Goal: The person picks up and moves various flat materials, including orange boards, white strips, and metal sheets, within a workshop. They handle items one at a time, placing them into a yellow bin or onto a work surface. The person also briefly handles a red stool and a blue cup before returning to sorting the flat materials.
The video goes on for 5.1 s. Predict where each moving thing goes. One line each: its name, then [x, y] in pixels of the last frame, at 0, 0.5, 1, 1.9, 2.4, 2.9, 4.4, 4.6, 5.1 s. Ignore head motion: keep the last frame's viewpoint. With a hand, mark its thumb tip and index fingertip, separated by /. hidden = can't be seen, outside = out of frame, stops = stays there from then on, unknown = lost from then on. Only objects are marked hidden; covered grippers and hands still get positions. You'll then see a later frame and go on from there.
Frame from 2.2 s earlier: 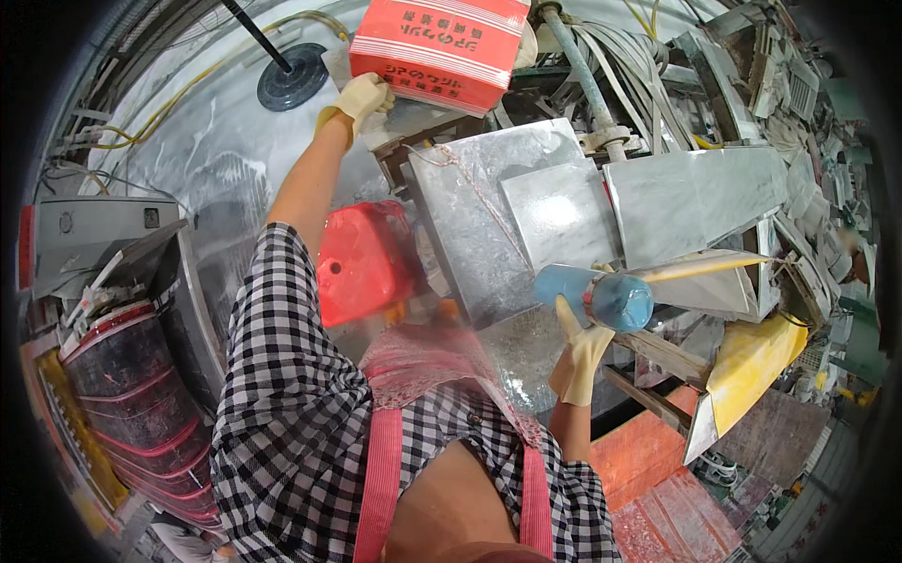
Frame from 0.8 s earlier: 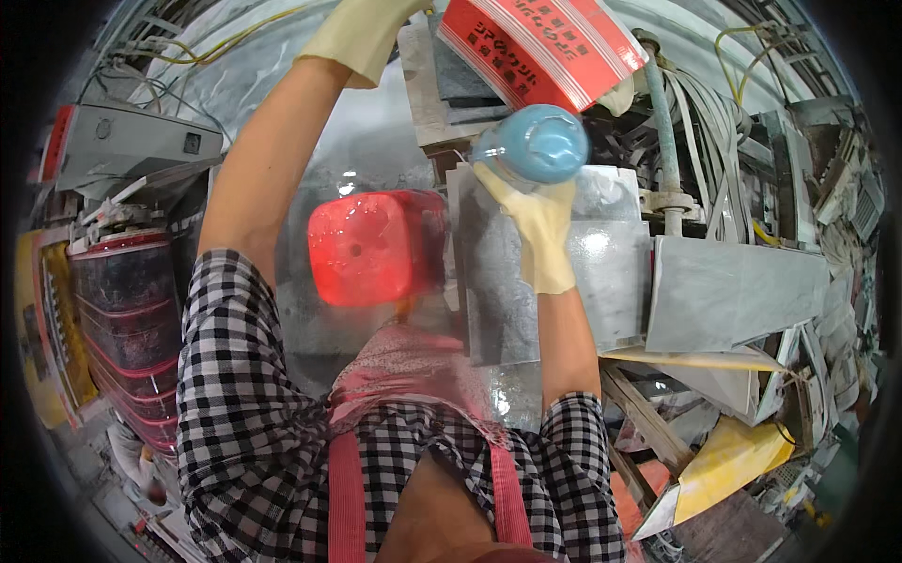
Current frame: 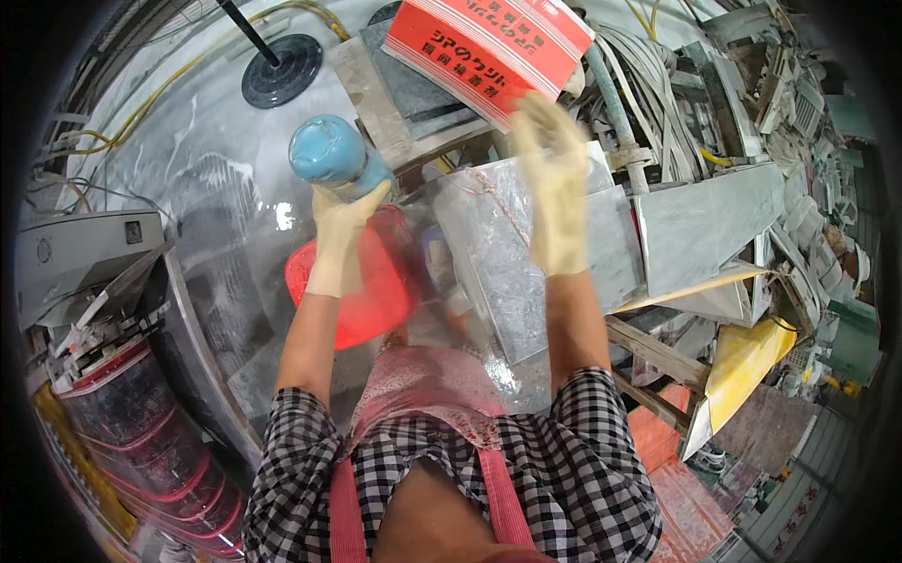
blue thermos bottle: [341, 158] [337, 167] [330, 97] [381, 43] [314, 68] [323, 67] [360, 54] [359, 55] [342, 62]
red cardboard box: [486, 49] [486, 49] [497, 52] [470, 54] [425, 69] [435, 68] [489, 62] [489, 64] [496, 61]
left hand: [382, 176]/[346, 148] [382, 190]/[345, 163] [376, 122]/[356, 90] [411, 57]/[411, 40] [348, 94]/[341, 68] [350, 84]/[342, 70] [400, 86]/[363, 57] [402, 93]/[372, 65] [456, 62]/[440, 60]
right hand: [514, 132]/[523, 103] [505, 81]/[515, 96] [534, 98]/[520, 127] [552, 33]/[547, 36] [538, 25]/[519, 30] [497, 112]/[499, 88] [541, 119]/[541, 94] [542, 118]/[541, 92] [540, 86]/[546, 71]

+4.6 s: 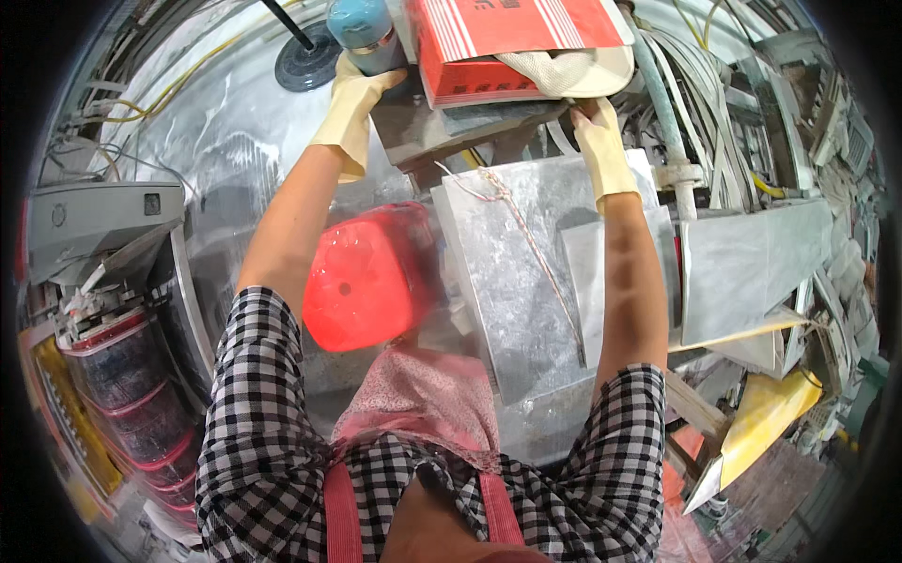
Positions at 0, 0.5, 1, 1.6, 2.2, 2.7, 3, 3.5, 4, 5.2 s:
blue thermos bottle: [366, 35] [348, 43] stops
red cardboard box: [507, 45] [501, 35] [481, 35] [487, 35] [491, 44] [538, 109] stops
left hand: [404, 74]/[376, 45] [443, 31]/[437, 34] [428, 58]/[421, 54] [411, 57]/[403, 52] [393, 54]/[385, 67] [482, 307]/[490, 304] [580, 387]/[568, 397] [556, 433]/[553, 427] [639, 464]/[635, 457] [782, 245]/[776, 233]
right hand: [570, 109]/[570, 80] [566, 71]/[575, 55] [554, 79]/[566, 62] [540, 99]/[554, 80] [634, 272]/[626, 253] [585, 483]/[582, 472] [649, 520]/[662, 493] [653, 558]/[657, 548] [582, 544]/[572, 540] [787, 361]/[787, 350]

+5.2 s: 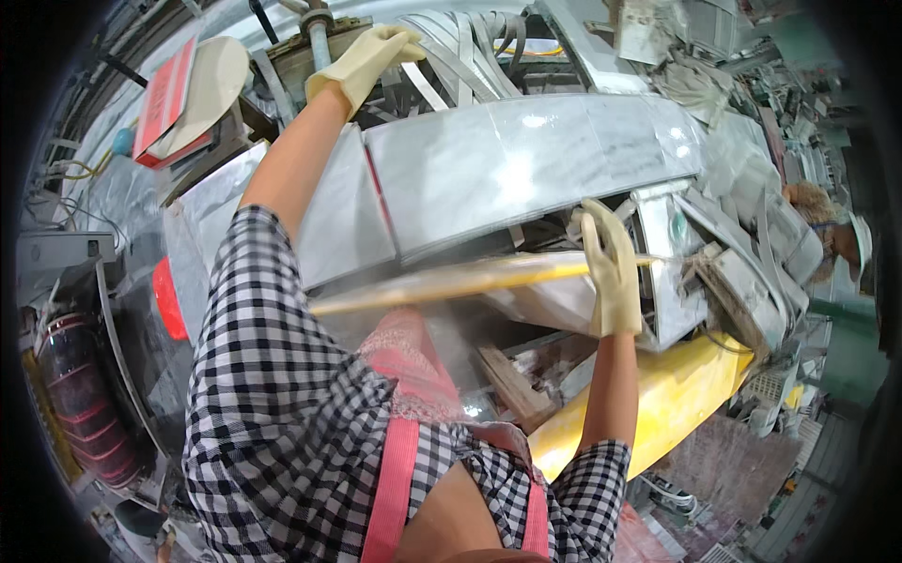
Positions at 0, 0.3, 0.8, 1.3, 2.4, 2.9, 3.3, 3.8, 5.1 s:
bundle of white strips: [451, 59] [451, 59] [480, 82] [465, 44] outside outside hidden outside outside
left hand: [407, 44]/[418, 44] [430, 65]/[455, 51] [472, 77]/[490, 78] [437, 55]/[447, 51] outside unknown
right hand: [585, 217]/[587, 204] [567, 138]/[575, 116] [566, 161]/[575, 128] [565, 156]/[575, 124] [566, 141]/[576, 118] [604, 241]/[609, 217] [544, 537]/[538, 516] outside outside

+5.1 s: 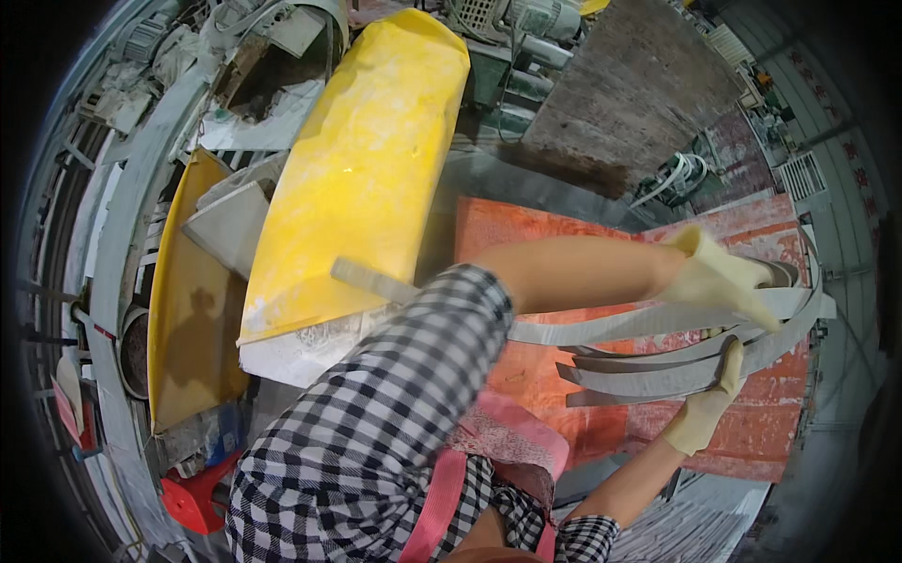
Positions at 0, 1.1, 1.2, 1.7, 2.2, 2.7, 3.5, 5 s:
bundle of white strips: [691, 345] [683, 288] [643, 293] [546, 302] [532, 314] [517, 311] [516, 305] [523, 322]
left hand: [751, 332]/[759, 296] [656, 307]/[659, 265] [613, 308]/[616, 272] [485, 314]/[476, 302] [480, 329]/[473, 313] [480, 311]/[477, 297] [500, 296]/[493, 291] [503, 318]/[500, 301]
right hand: [733, 344]/[735, 321] [734, 275]/[727, 257] [686, 281]/[679, 266] [540, 318]/[530, 317] [548, 325]/[543, 322] [541, 338]/[532, 338] [539, 302]/[528, 305] [511, 370]/[506, 374]

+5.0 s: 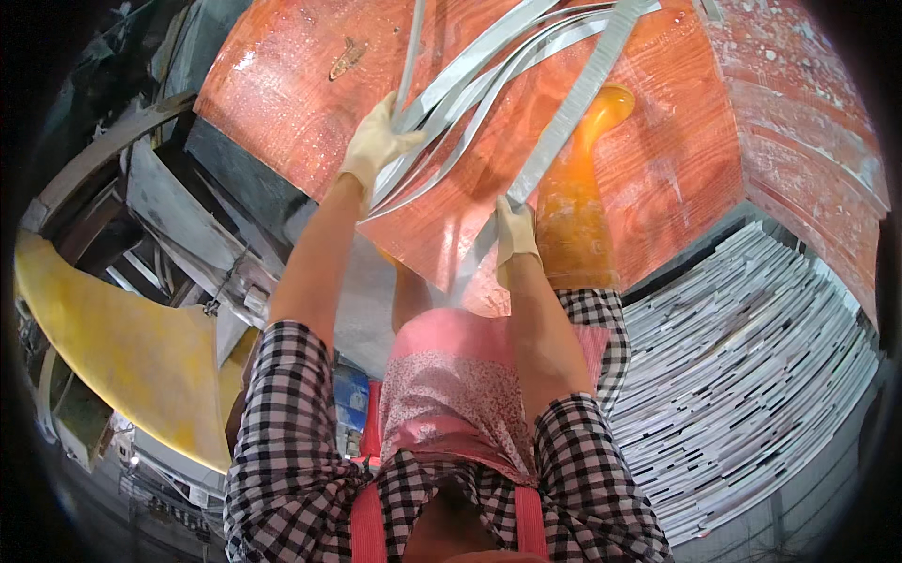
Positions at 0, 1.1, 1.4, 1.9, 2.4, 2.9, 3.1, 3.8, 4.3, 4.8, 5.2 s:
bundle of white strips: [458, 99] [461, 125] stops
long white strip: hidden [383, 90] hidden outside outside outside outside outside stops
long white strip: hidden [451, 83] outside outside [502, 37] [509, 67] [489, 61] [468, 126] outside [387, 31] [294, 39]
long white strip: [557, 134] [439, 177] stops
left hand: [415, 132]/[392, 100] [335, 277]/[325, 216] [306, 41]/[315, 62] [254, 110]/[258, 115] [280, 81]/[279, 85] [274, 68]/[276, 81] [267, 59]/[267, 70] [372, 217]/[398, 220] [249, 130]/[274, 146] [265, 193]/[269, 205] [230, 144]/[226, 146]
right hand: [498, 195]/[500, 194] outside unknown

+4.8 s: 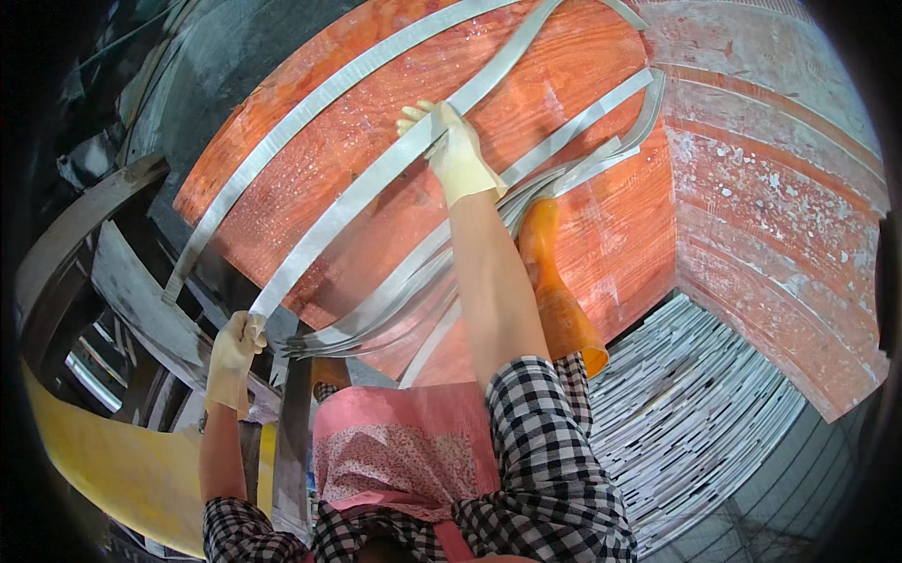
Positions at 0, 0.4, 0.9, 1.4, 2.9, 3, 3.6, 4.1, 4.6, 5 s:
long white strip: [324, 96] [324, 96] [324, 96] [324, 96] [324, 96] [324, 96] [324, 96] [469, 77] [452, 65] [440, 60]
long white strip: [395, 162] [368, 262] hidden hidden [460, 129] [457, 129] [465, 126] [471, 118] stops
left hand: [257, 312]/[259, 322] [276, 332]/[268, 331] unknown
right hand: [449, 99]/[422, 101] [502, 248]/[544, 138] unknown

